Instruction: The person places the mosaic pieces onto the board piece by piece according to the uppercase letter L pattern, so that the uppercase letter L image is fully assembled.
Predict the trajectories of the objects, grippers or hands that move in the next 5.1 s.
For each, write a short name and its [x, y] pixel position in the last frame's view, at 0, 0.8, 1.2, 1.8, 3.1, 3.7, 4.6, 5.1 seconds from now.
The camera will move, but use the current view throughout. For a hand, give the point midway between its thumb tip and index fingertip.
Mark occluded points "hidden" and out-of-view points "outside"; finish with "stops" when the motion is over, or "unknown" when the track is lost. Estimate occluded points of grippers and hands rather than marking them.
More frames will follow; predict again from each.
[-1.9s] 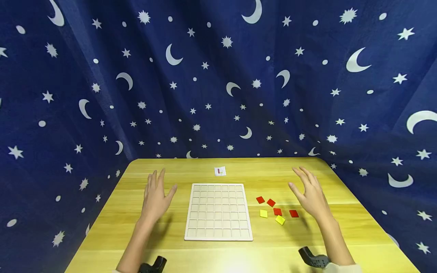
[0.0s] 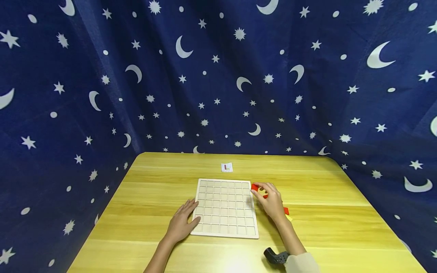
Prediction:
red square tile: [255, 187] [219, 186] [217, 188] stops
red square tile: [266, 196] [266, 196] [266, 196] [266, 196] [266, 196] [268, 199] [226, 195] [217, 196]
right hand: [258, 190] [222, 188] [220, 191] [220, 191] [272, 194] [274, 200] [232, 197] [222, 198]

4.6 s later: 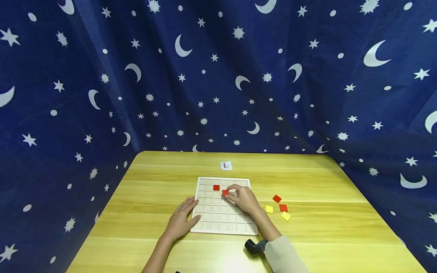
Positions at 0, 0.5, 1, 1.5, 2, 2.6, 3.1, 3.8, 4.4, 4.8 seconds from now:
red square tile: [225, 193] [217, 194] stops
red square tile: [277, 199] [277, 199] [277, 199] [277, 199] [277, 199] [277, 198] [277, 198] [242, 199] [217, 199] [216, 200]
right hand: [231, 195] [222, 196] [221, 196] [221, 196] [241, 197] [280, 200] [285, 202] [248, 203] [223, 202] [221, 202]

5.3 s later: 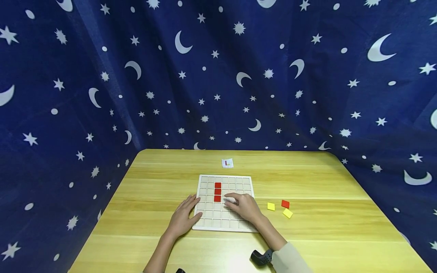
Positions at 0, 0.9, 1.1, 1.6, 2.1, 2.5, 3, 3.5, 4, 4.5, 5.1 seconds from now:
red square tile: [285, 204] [284, 204] [285, 203] [285, 200] [256, 196] [228, 204] [217, 206] stops
right hand: [230, 202] [290, 203] [293, 204] [294, 202] [264, 200] [235, 208] [223, 209] [222, 208] [231, 212] [269, 208] [281, 209]

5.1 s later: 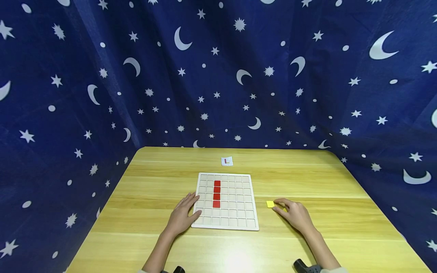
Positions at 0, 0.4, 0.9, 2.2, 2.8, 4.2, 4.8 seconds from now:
yellow square tile: [270, 204] [270, 204] [249, 201] [225, 204] stops
yellow square tile: [287, 212] [287, 212] [287, 212] [287, 212] [287, 212] [284, 206] [244, 203]
right hand: [280, 207] [278, 206] [255, 205] [230, 208] [244, 211] [293, 211] [252, 207]

